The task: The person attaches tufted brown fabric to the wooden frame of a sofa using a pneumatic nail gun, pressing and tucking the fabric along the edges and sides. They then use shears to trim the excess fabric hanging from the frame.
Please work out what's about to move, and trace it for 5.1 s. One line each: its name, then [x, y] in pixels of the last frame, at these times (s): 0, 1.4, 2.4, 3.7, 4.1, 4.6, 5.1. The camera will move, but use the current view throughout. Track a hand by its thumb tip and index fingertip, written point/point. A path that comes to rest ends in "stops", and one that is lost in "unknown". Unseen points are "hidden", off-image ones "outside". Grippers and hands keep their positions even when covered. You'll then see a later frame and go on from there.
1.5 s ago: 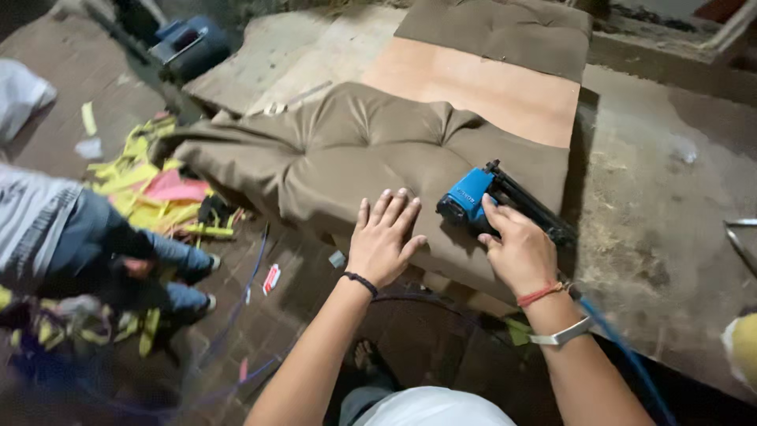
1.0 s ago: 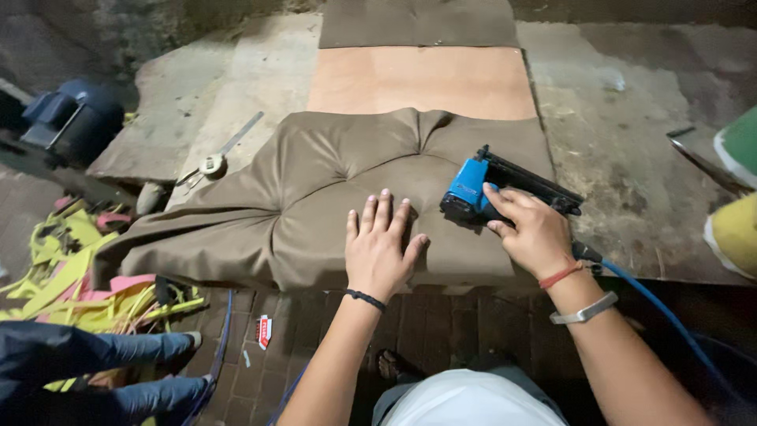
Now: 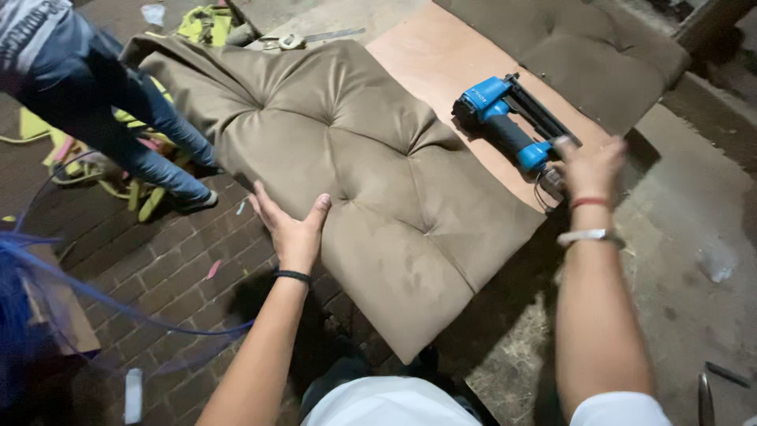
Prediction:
blue pneumatic nail gun: [511, 123] [511, 123] [511, 123] [511, 123] [473, 112] [431, 146] [421, 146]
wooden sofa frame with tufted brown fabric: [438, 124] [400, 173] stops
left hand: [326, 200]/[255, 183] [345, 186]/[339, 171] [346, 178]/[340, 177] [371, 209]/[372, 179] [375, 203]/[375, 175] [379, 203]/[375, 188] [377, 206]/[372, 185]
right hand: [559, 140]/[609, 134] [426, 221]/[454, 178] [369, 173]/[365, 168] [384, 168]/[390, 150] [457, 140]/[480, 99] [422, 161]/[433, 156] [421, 159]/[438, 159]

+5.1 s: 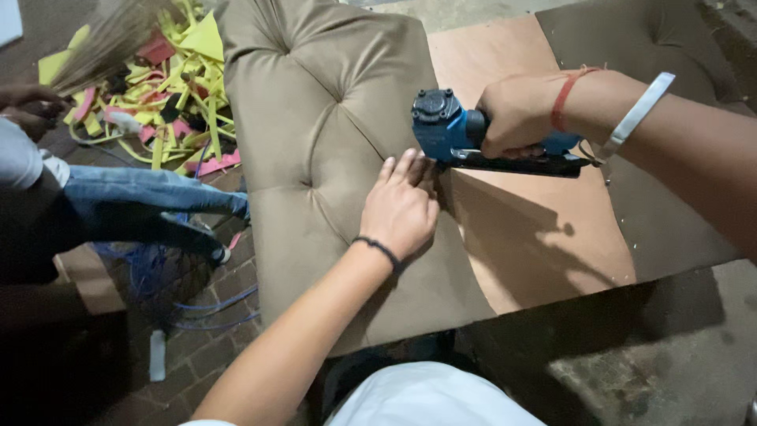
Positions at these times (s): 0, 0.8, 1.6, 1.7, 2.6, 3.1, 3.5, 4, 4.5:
blue pneumatic nail gun: [485, 136] [476, 148] [485, 195] [492, 208] [560, 155] [593, 88] [593, 95] stops
left hand: [437, 201]/[429, 177] [438, 224]/[427, 189] [450, 243]/[438, 211] [451, 246]/[439, 215] [457, 247]/[440, 205] [385, 118]/[353, 80] [386, 93]/[356, 57] [398, 57]/[373, 20] [407, 55]/[385, 19]
right hand: [496, 154]/[515, 155] [484, 162]/[503, 157] [501, 208]/[523, 206] [508, 219]/[527, 216] [548, 184]/[568, 162] [521, 107]/[528, 77] [414, 41]/[432, 49] [399, 41]/[404, 18] [401, 37]/[416, 12]

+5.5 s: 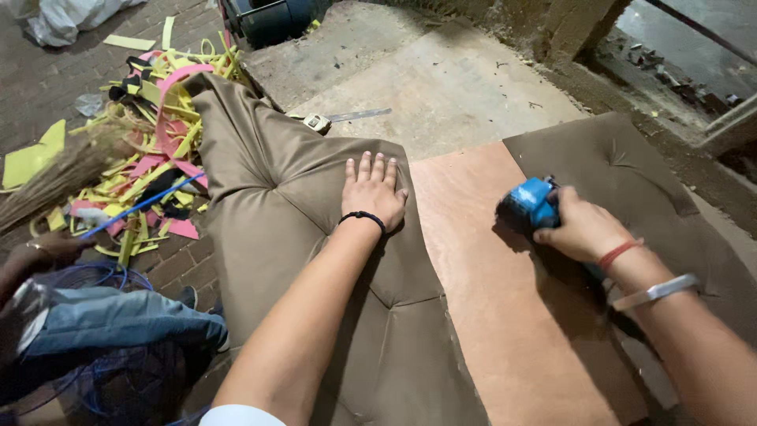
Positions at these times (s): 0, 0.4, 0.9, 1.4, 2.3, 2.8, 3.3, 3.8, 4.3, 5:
blue pneumatic nail gun: [550, 219] [449, 163] [448, 175] [441, 186] [471, 286] [570, 325] [569, 331] [571, 368] stops
left hand: [403, 190]/[390, 157] [409, 190]/[396, 158] [409, 195]/[392, 157] [395, 234]/[387, 194] [401, 227]/[393, 189] [401, 222]/[392, 191] [408, 340]/[383, 290] [423, 389]/[393, 331] outside/[431, 360] [435, 383]/[433, 372]
right hand: [531, 235]/[553, 192] [431, 176]/[446, 181] [443, 188]/[457, 191] [442, 196]/[457, 199] [471, 288]/[490, 290] [540, 328]/[551, 282] [512, 333]/[539, 291] [589, 290]/[591, 275] [590, 257]/[595, 256] [455, 367]/[442, 383]

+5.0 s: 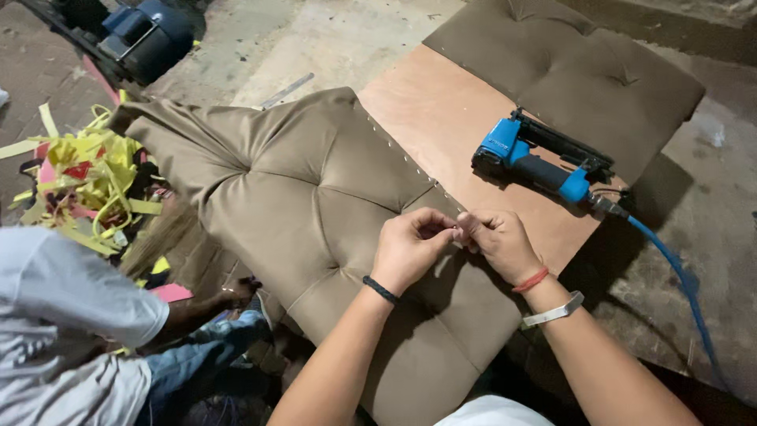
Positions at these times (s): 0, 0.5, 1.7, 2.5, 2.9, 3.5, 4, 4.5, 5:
blue pneumatic nail gun: [542, 162] [542, 162] [542, 162] [542, 162] [542, 162] [542, 162] [535, 166] [620, 275] [679, 301]
left hand: [452, 231]/[448, 227] [446, 240]/[438, 247] [529, 272]/[509, 275] [526, 265]/[510, 265] [530, 271]/[515, 268] [528, 272]/[512, 269] [550, 278]/[537, 272] [546, 282]/[530, 277] [536, 275]/[519, 251]
right hand: [463, 217]/[459, 238] [472, 226]/[467, 238] outside [493, 218]/[509, 185] [494, 221]/[508, 188] [493, 223]/[507, 193] [508, 186]/[520, 155] [602, 304]/[608, 277] [643, 288]/[637, 289]

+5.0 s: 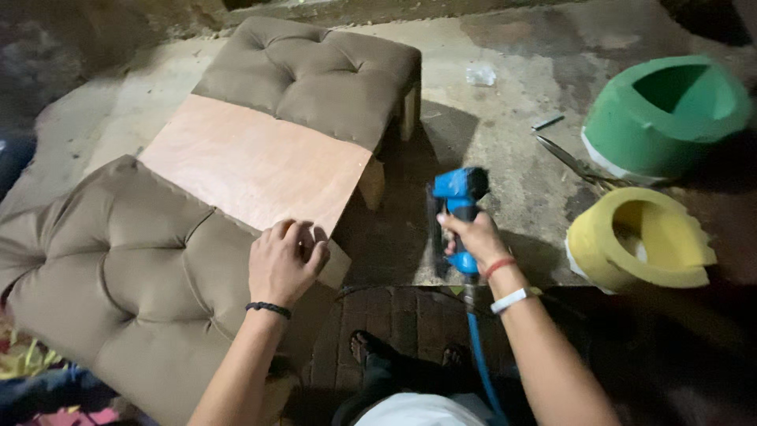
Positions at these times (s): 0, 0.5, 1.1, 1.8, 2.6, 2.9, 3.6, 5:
blue pneumatic nail gun: [455, 219] [406, 200] [408, 196] [405, 131] [480, 227] [474, 215] [443, 116] [441, 123]
left hand: [322, 245]/[308, 230] [325, 248]/[306, 210] [325, 247]/[306, 210] [331, 244]/[308, 206] [330, 243]/[303, 203] [353, 229]/[322, 179] [365, 187]/[356, 142] [360, 183]/[356, 135]
right hand: [443, 219]/[446, 222] [402, 197]/[391, 191] [404, 192]/[395, 188] [396, 146]/[413, 150] [468, 237]/[474, 222] [464, 218]/[466, 220] [442, 109]/[436, 107] [440, 119]/[433, 117]

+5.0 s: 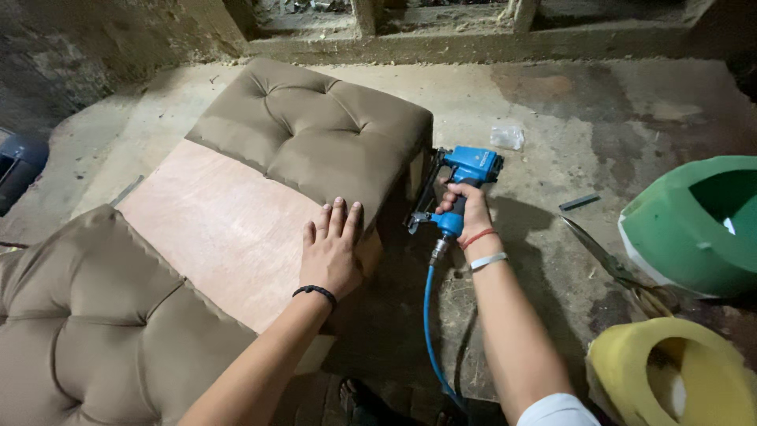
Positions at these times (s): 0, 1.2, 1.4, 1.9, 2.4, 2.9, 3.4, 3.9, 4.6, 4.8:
blue pneumatic nail gun: [453, 189] [499, 305] [499, 305] [499, 305] [499, 305] [499, 305] [499, 305] [499, 305] [499, 305] hidden
wooden sofa frame with tufted brown fabric: [201, 263] [201, 263] [201, 263] [196, 259] [225, 271] [216, 276] [184, 272] [197, 202] [244, 209] [245, 195]
left hand: [353, 254]/[353, 202] [259, 333]/[241, 291] [174, 395]/[146, 351] [84, 327]/[64, 291] [29, 249]/[22, 235] [10, 294]/[0, 286] outside outside/[123, 421] [193, 397]/[207, 377] [187, 349]/[196, 334]
right hand: [452, 184]/[445, 180] [385, 333]/[386, 309] [285, 372]/[282, 350] outside/[108, 391] outside/[95, 416] outside outside/[266, 378] [307, 281]/[316, 253] [215, 341]/[226, 305] [208, 282]/[214, 218]

